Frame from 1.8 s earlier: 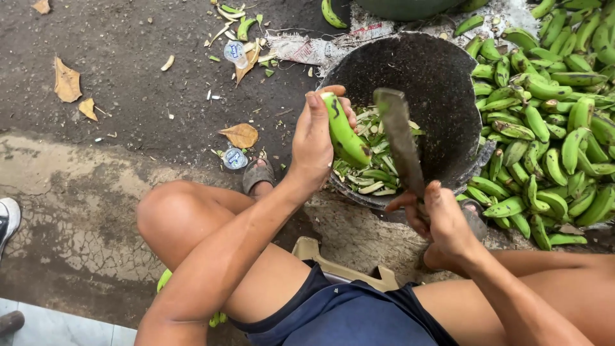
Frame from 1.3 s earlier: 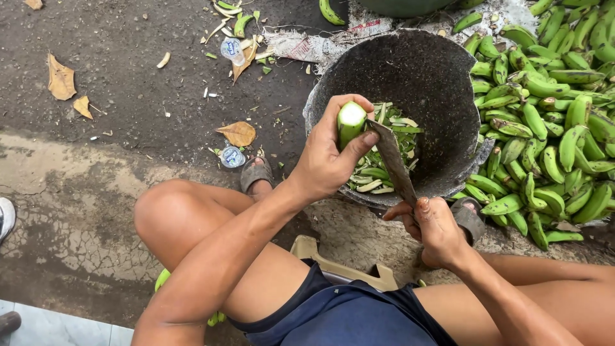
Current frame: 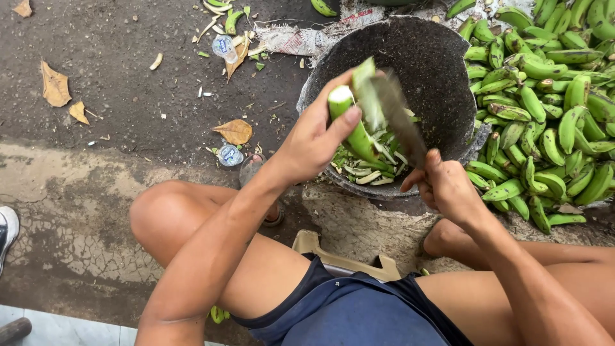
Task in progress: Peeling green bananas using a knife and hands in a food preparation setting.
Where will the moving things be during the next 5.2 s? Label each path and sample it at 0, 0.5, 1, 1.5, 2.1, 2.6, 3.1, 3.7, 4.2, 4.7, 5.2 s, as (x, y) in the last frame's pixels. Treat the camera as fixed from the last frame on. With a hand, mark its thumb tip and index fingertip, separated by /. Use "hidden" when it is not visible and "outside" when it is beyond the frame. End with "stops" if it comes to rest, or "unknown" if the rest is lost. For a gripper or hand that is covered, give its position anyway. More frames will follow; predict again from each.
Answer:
cleaver knife: (401, 123) (390, 148) (379, 145) (380, 130) (396, 118) (390, 138) (381, 148) (396, 112) (377, 143) (425, 106) (393, 145)
green banana: (352, 123) (345, 108) (345, 115) (345, 103) (354, 115) (344, 126) (349, 139) (352, 146) (353, 150) (356, 143) (343, 113)
left hand: (358, 113)/(367, 73) (365, 116)/(363, 92) (357, 115)/(366, 100) (351, 97)/(363, 85) (349, 97)/(374, 71) (325, 79)/(366, 91) (347, 91)/(384, 100) (351, 103)/(376, 123) (350, 106)/(366, 124) (346, 103)/(380, 114) (365, 117)/(364, 97)
right hand: (431, 154)/(403, 194) (425, 181)/(386, 212) (408, 172)/(382, 205) (409, 170)/(387, 195) (431, 155)/(396, 191) (416, 170)/(432, 189) (408, 177)/(445, 185) (420, 153)/(447, 179) (406, 169)/(439, 187) (449, 151)/(408, 180) (427, 178)/(389, 212)

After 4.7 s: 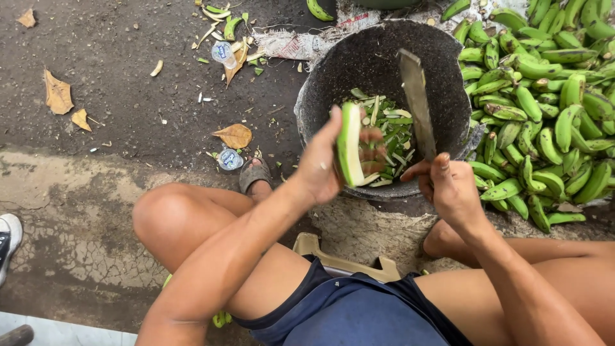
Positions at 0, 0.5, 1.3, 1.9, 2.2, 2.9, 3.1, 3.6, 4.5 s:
cleaver knife: (418, 108) (387, 146) (375, 150) (364, 137) (371, 132) (383, 123) (391, 115) (384, 138) (385, 158)
green banana: (350, 144) (335, 115) (333, 122) (333, 110) (341, 104) (350, 118) (344, 117) (346, 104) (306, 93)
left hand: (340, 106)/(373, 116) (356, 118)/(356, 99) (338, 117)/(356, 113) (295, 88)/(338, 112) (310, 84)/(342, 113) (326, 65)/(391, 98) (320, 71)/(356, 79) (331, 90)/(362, 96) (266, 60)/(311, 64)
right hand: (442, 151)/(403, 180) (420, 178)/(385, 212) (404, 182)/(376, 220) (391, 176)/(377, 231) (396, 171)/(380, 228) (419, 161)/(389, 198) (421, 157)/(394, 197) (416, 176)/(385, 214) (413, 194)/(385, 218)

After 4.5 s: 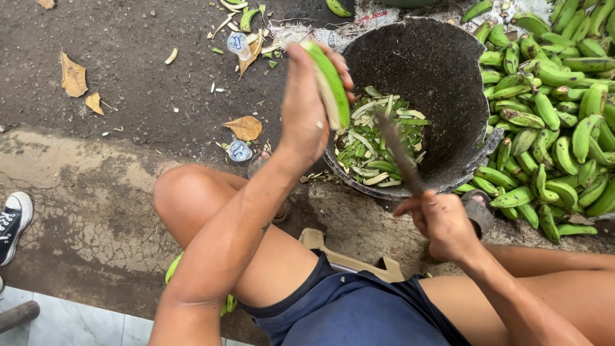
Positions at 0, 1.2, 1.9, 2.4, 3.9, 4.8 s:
cleaver knife: (401, 156) (478, 87) (503, 76) (461, 67) (508, 76) (503, 73)
green banana: (328, 85) (378, 122) (391, 112) (407, 139) (407, 149) (373, 115)
left hand: (290, 49)/(334, 56) (387, 139)/(392, 98) (394, 119)/(400, 98) (412, 150)/(426, 119) (413, 158)/(406, 149) (369, 87)/(381, 101)
right hand: (427, 194)/(396, 217) (403, 171)/(402, 158) (432, 131)/(426, 137) (420, 132)/(421, 134) (418, 149)/(417, 143) (424, 158)/(427, 156)

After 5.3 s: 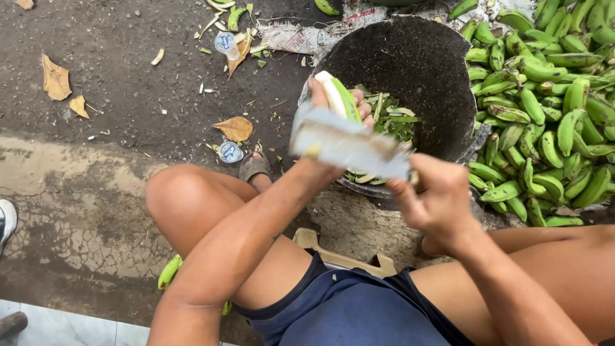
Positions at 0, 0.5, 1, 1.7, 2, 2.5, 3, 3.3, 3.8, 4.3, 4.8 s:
cleaver knife: (353, 146) (330, 157) (361, 107) (332, 169) (364, 112) (348, 145) (343, 163) (389, 83) (334, 180) (362, 136) (368, 130)
green banana: (340, 101) (349, 111) (361, 151) (354, 121) (366, 157) (364, 145) (367, 132) (369, 158) (356, 135) (367, 159) (361, 169)
left hand: (321, 82)/(355, 91) (323, 79)/(355, 86) (353, 109)/(375, 126) (346, 99)/(364, 105) (355, 113)/(382, 125) (359, 111)/(384, 118) (358, 111)/(386, 125) (371, 123)/(393, 146) (347, 113)/(368, 129) (366, 132)/(372, 149) (367, 126)/(383, 157)
right hand: (382, 180)/(402, 188) (369, 181)/(395, 190) (400, 148)/(429, 169) (372, 189)/(401, 192) (400, 148)/(428, 173) (391, 171)/(414, 181) (383, 184)/(416, 190) (418, 129)/(415, 159) (374, 199)/(406, 200) (399, 163)/(426, 184) (403, 160)/(427, 184)

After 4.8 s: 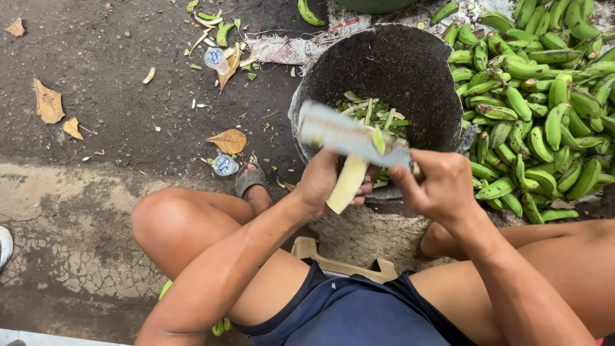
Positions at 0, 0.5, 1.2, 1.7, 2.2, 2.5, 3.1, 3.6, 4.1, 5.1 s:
cleaver knife: (356, 137) (350, 143) (361, 129) (388, 93) (551, 60) (496, 99) (540, 94) (487, 72) (355, 160) (409, 107)
green banana: hidden hidden hidden hidden hidden hidden (489, 118) (369, 137) (374, 141) (368, 127)
left hand: (354, 134)/(371, 164) (351, 135)/(377, 146) (348, 145)/(363, 151) (356, 164)/(362, 169) (389, 137)/(390, 122) (380, 212)/(379, 181) (375, 215)/(374, 187) (394, 144)/(387, 143) (375, 162)/(374, 143) (356, 132)/(341, 123)
right hand: (391, 165)/(417, 187) (386, 169)/(416, 183) (394, 162)/(425, 180) (407, 133)/(418, 173) (490, 104)/(483, 122) (492, 146)/(492, 140) (482, 127)/(491, 128) (472, 138)/(421, 157) (391, 187)/(421, 194) (437, 148)/(401, 174)

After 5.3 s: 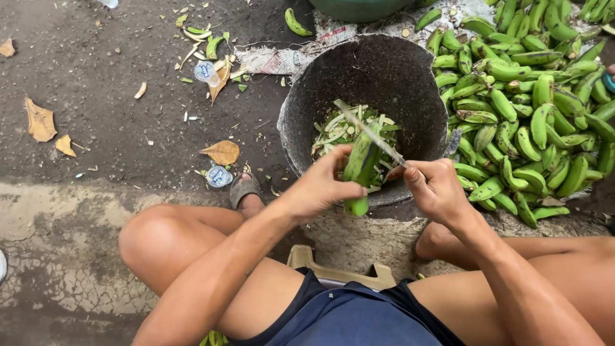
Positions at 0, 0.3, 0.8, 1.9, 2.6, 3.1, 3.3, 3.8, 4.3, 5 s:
cleaver knife: (372, 135) (352, 175) (380, 146) (359, 151) (414, 85) (432, 93) (405, 109) (359, 161) (367, 168) (373, 154)
green banana: (360, 171) (369, 163) (324, 135) (317, 137) (356, 134) (354, 147) (328, 131) (306, 131) (313, 139) (332, 128)
left hand: (363, 193)/(359, 163) (360, 202)/(346, 206) (329, 135)/(333, 128) (324, 135)/(337, 121) (374, 150)/(359, 116) (350, 125)/(360, 135) (339, 132)/(328, 113) (326, 134)/(312, 103) (333, 142)/(321, 121) (347, 133)/(346, 111)
right hand: (410, 166)/(390, 178) (390, 191)/(407, 204) (413, 180)/(375, 210) (400, 181)/(378, 200) (366, 173)/(374, 144) (375, 200)/(379, 134) (430, 163)/(370, 176) (390, 190)/(354, 212) (391, 192)/(362, 218) (406, 180)/(387, 202)

